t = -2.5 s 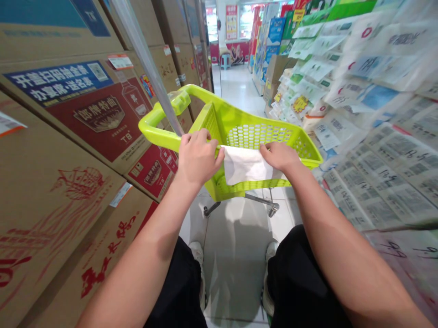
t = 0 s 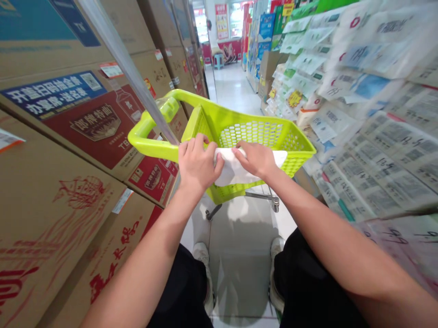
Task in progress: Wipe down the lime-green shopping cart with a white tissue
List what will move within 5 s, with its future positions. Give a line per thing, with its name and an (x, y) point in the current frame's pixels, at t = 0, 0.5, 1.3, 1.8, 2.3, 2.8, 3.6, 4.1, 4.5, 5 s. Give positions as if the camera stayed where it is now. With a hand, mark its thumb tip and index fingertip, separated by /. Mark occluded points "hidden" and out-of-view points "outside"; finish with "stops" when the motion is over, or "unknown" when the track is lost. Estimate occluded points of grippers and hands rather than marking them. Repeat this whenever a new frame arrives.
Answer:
lime-green shopping cart: (224, 143) (219, 146) (211, 146) (211, 146) (211, 147) (213, 147) stops
white tissue: (246, 165) (265, 161) (246, 162) (266, 156) (271, 159) (250, 161) (241, 162) (237, 163) (246, 160) (250, 160)
left hand: (220, 154)/(218, 152) (226, 156)/(221, 151) (228, 159)/(219, 154) (228, 160)/(218, 151) (226, 162)/(218, 152) (219, 159)/(217, 155) (215, 155)/(215, 154) (221, 160)/(217, 151) (217, 158)/(219, 155) (221, 156)/(222, 151)
right hand: (233, 150)/(239, 150) (258, 144)/(261, 149) (242, 147)/(244, 154) (259, 140)/(261, 147) (268, 136)/(271, 146) (245, 145)/(249, 152) (251, 153)/(246, 153) (242, 139)/(233, 137) (225, 151)/(236, 158) (237, 162)/(241, 156)

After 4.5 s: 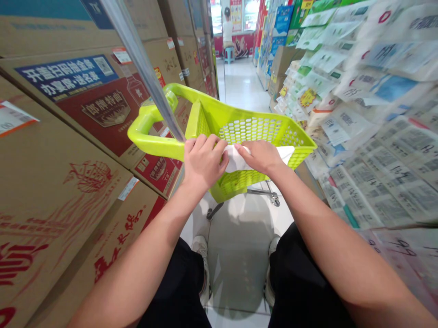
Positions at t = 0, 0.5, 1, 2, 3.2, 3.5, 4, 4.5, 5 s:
lime-green shopping cart: (224, 140) (225, 140) (226, 140) (224, 140) (255, 145) (258, 141) stops
white tissue: (255, 157) (259, 157) (261, 158) (278, 157) (281, 167) (310, 164) (282, 162) (283, 160) (294, 163)
left hand: (226, 152)/(228, 149) (231, 151)/(231, 146) (227, 152)/(228, 149) (230, 153)/(227, 148) (256, 158)/(258, 151) (262, 161)/(267, 147) (263, 157)/(265, 146) (263, 159)/(268, 139) (257, 155)/(261, 142)
right hand: (234, 146)/(243, 154) (246, 158)/(250, 153) (238, 142)/(248, 151) (263, 141)/(268, 150) (266, 147)/(268, 156) (301, 143)/(300, 156) (264, 152)/(267, 152) (275, 144)/(275, 151) (290, 141)/(291, 155)

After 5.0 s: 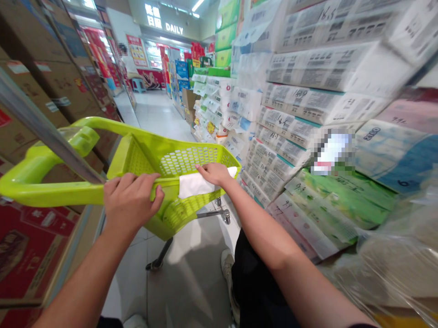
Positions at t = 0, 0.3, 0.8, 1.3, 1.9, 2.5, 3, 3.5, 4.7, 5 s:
lime-green shopping cart: (155, 175) (153, 175) (152, 175) (152, 175) (150, 175) (149, 176) (145, 176) (143, 177) (146, 174) (147, 174)
white tissue: (204, 182) (185, 185) (201, 182) (200, 183) (185, 187) (186, 187) (199, 181) (177, 186) (200, 182) (176, 187)
left hand: (161, 189)/(162, 176) (163, 185)/(159, 177) (160, 185)/(157, 178) (159, 187)/(157, 180) (156, 187)/(156, 181) (155, 187)/(158, 178) (154, 186)/(155, 177) (145, 184)/(149, 176) (150, 183)/(148, 172) (151, 184)/(149, 172)
right hand: (193, 167)/(202, 176) (171, 181)/(178, 180) (190, 168)/(197, 176) (193, 166)/(201, 175) (169, 179)/(174, 179) (174, 175)/(181, 180) (189, 169)/(194, 175) (173, 181)/(166, 178) (186, 170)/(193, 176) (146, 190)/(150, 176)

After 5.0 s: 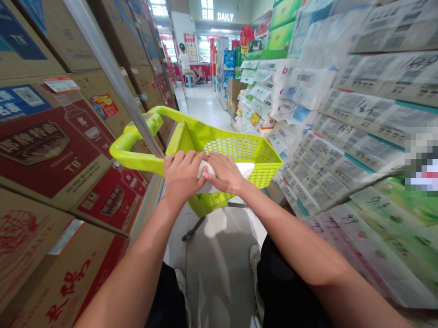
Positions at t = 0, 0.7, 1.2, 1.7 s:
white tissue: (224, 173) (224, 172) (233, 172) (235, 172)
right hand: (202, 172)/(203, 160) (206, 172)/(204, 162) (221, 163)/(224, 166) (231, 158)/(234, 166)

